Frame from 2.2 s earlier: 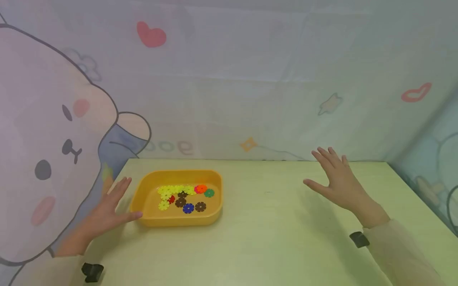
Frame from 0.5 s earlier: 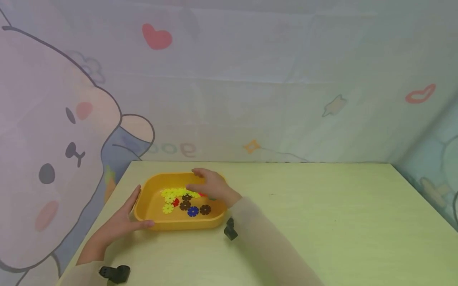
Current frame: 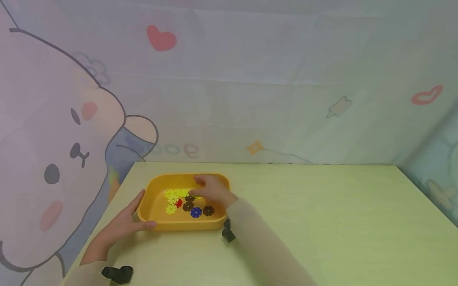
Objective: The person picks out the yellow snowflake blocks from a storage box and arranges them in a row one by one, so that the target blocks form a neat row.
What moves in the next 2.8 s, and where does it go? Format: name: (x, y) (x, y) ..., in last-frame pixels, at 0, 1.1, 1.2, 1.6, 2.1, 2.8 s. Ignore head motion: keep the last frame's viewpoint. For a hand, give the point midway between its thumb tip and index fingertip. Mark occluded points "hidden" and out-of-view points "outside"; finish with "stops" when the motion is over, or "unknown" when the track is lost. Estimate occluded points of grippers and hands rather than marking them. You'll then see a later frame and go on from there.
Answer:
yellow snowflake block: hidden (196, 194) (196, 195) (196, 195) (196, 187) (236, 169)
right hand: (192, 182) (195, 191) (195, 192) (195, 192) (194, 184) (232, 167)

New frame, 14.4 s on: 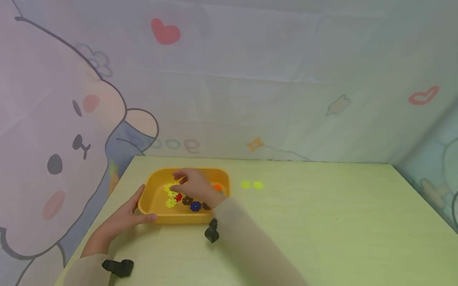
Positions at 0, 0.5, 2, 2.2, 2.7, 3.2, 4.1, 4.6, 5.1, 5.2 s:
yellow snowflake block: (171, 203) (171, 203) (171, 205) (172, 205) (172, 205) (172, 205) (177, 187) (194, 178) (229, 175) (236, 174)
right hand: (173, 180) (169, 189) (173, 203) (173, 204) (173, 204) (172, 204) (172, 186) (193, 177) (225, 174) (232, 173)

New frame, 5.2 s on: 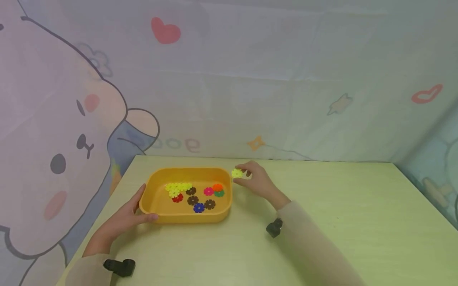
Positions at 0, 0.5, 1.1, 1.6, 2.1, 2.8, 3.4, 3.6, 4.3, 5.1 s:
yellow snowflake block: (237, 173) (261, 176) (270, 181) stops
right hand: (233, 172) (256, 174) (264, 180) (265, 181) (265, 181) (258, 168) (222, 167) (208, 168) (175, 178) (172, 181)

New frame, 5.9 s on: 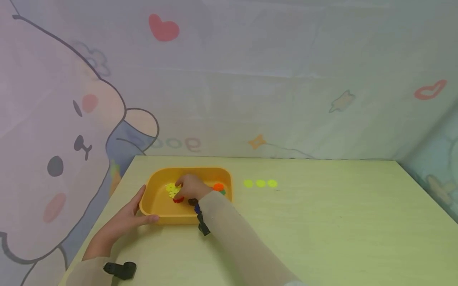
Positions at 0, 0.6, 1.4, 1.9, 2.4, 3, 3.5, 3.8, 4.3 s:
right hand: (177, 189) (176, 192) (175, 196) (174, 197) (174, 197) (170, 200) (173, 199) (174, 198) (172, 192)

